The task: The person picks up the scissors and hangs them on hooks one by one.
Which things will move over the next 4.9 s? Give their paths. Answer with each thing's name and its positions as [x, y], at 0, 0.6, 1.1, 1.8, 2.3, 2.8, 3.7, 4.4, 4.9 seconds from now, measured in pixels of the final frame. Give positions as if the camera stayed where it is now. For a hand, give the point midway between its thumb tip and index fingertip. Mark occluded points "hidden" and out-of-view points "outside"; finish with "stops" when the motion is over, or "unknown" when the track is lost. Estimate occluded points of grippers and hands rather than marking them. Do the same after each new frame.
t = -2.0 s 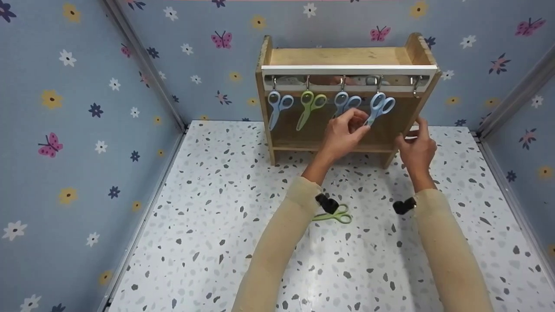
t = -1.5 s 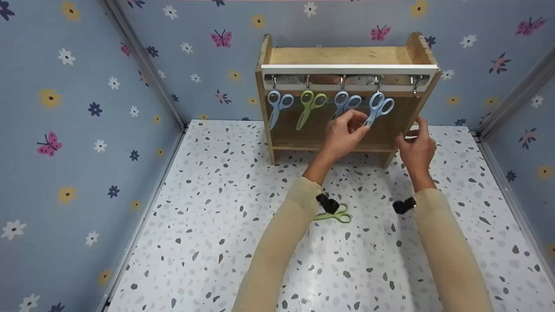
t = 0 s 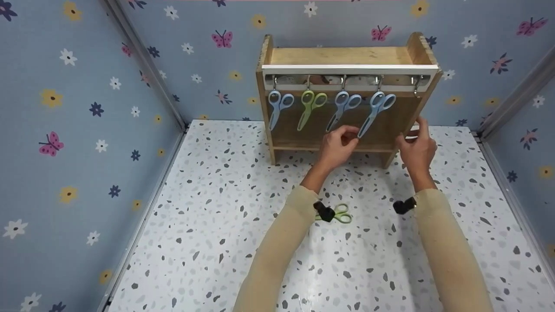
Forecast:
left hand: [351, 132] [350, 130] [348, 134] [341, 145] [336, 152] [331, 156] [322, 169] [317, 178] [315, 186]

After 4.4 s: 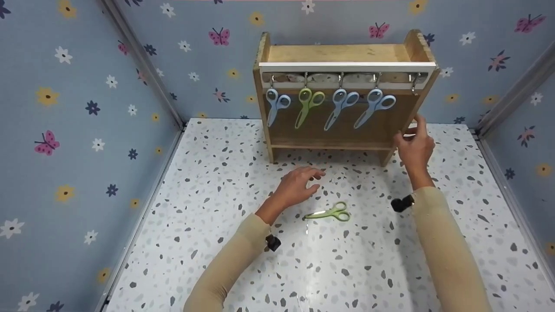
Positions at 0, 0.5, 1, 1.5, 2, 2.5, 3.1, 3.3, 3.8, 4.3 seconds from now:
left hand: [315, 176] [313, 184] [314, 191] [314, 202] [313, 207] [312, 210] stops

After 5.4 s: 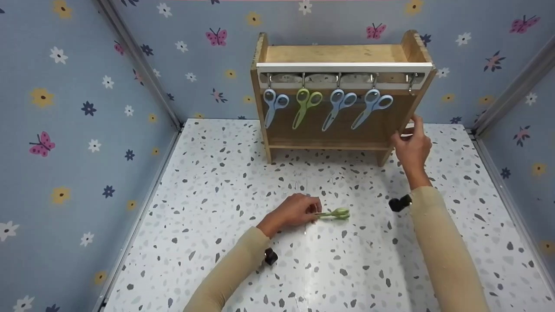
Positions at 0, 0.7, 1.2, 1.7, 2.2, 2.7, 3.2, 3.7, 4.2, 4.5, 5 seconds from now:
green scissors: [332, 214] [334, 202] [336, 193] [340, 188] [346, 182] [352, 174] [359, 163] [366, 156] [374, 147] [378, 143] [384, 132]
left hand: [312, 211] [313, 202] [315, 194] [319, 188] [323, 183] [328, 176] [335, 167] [341, 161] [349, 153] [352, 150] [358, 140]

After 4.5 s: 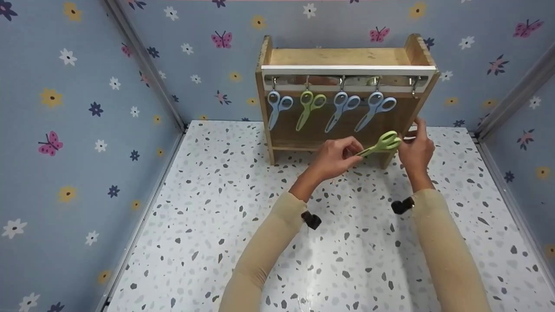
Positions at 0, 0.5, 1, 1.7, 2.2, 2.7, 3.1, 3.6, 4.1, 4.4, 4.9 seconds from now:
green scissors: [381, 146] [387, 134] [397, 125] [405, 117] [406, 115] stops
left hand: [355, 152] [361, 142] [370, 132] [378, 125] [381, 124] [381, 124] [382, 125] [378, 129] stops

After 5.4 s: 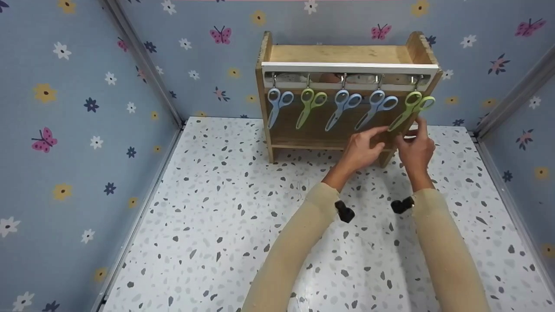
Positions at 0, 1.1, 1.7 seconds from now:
left hand: [379, 132] [375, 134] [362, 141]

